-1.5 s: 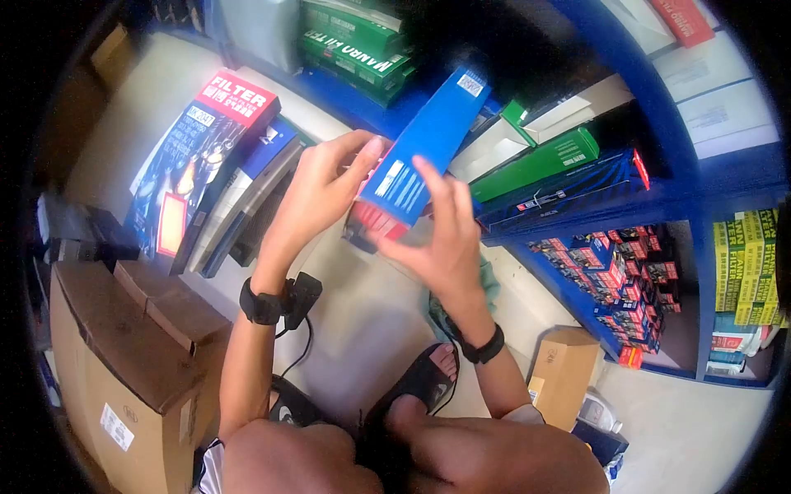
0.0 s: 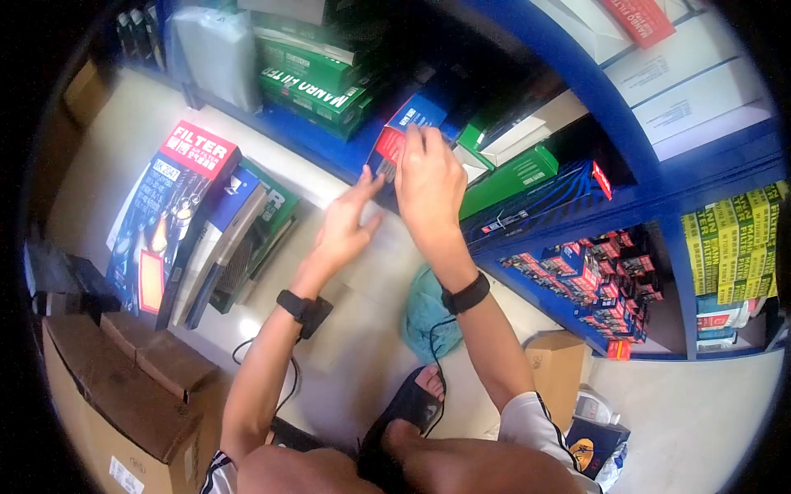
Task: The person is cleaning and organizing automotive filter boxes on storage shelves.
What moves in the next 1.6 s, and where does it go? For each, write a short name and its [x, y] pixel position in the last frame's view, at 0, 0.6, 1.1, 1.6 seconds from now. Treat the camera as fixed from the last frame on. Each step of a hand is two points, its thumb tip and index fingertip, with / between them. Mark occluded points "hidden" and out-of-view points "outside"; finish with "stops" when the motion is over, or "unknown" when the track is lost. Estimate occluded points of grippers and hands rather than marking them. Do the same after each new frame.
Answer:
blue and red filter box: [405, 133] [408, 135] [405, 144] [396, 150]
left hand: [379, 214]/[373, 165] [392, 199]/[364, 152] [393, 189]/[368, 152] [361, 222]/[347, 182]

